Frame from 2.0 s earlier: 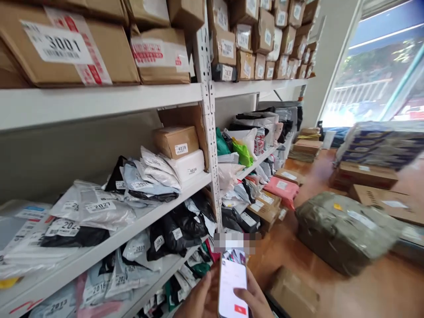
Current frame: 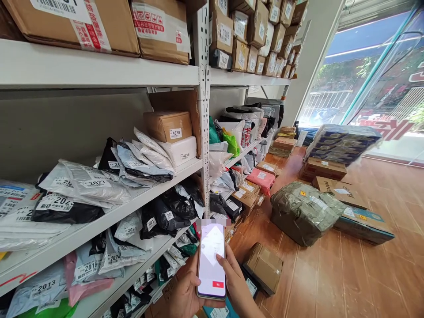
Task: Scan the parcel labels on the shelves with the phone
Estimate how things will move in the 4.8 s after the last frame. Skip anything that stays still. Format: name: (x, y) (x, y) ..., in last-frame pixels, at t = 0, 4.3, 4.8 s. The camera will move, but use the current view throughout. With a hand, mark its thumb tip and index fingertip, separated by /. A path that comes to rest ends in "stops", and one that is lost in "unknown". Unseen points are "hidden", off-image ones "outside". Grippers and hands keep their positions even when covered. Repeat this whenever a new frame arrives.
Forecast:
left hand: (199, 279)/(203, 246) (192, 189)/(191, 185) (192, 193)/(189, 187)

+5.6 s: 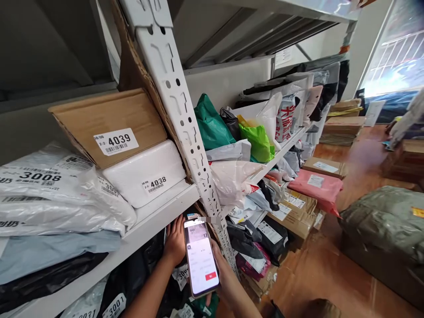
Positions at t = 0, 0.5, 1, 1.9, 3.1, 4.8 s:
smartphone: (201, 256) (200, 254) (201, 253) (203, 255) (208, 261) hidden
left hand: (186, 234)/(186, 217) (186, 234)/(185, 218) (185, 233)/(184, 218) (186, 241)/(182, 221) (178, 234)/(175, 237) (178, 238)/(179, 232)
right hand: (211, 244)/(200, 237) (211, 241)/(200, 235) (212, 240)/(201, 235) (215, 239)/(201, 235) (218, 252)/(207, 240) unknown

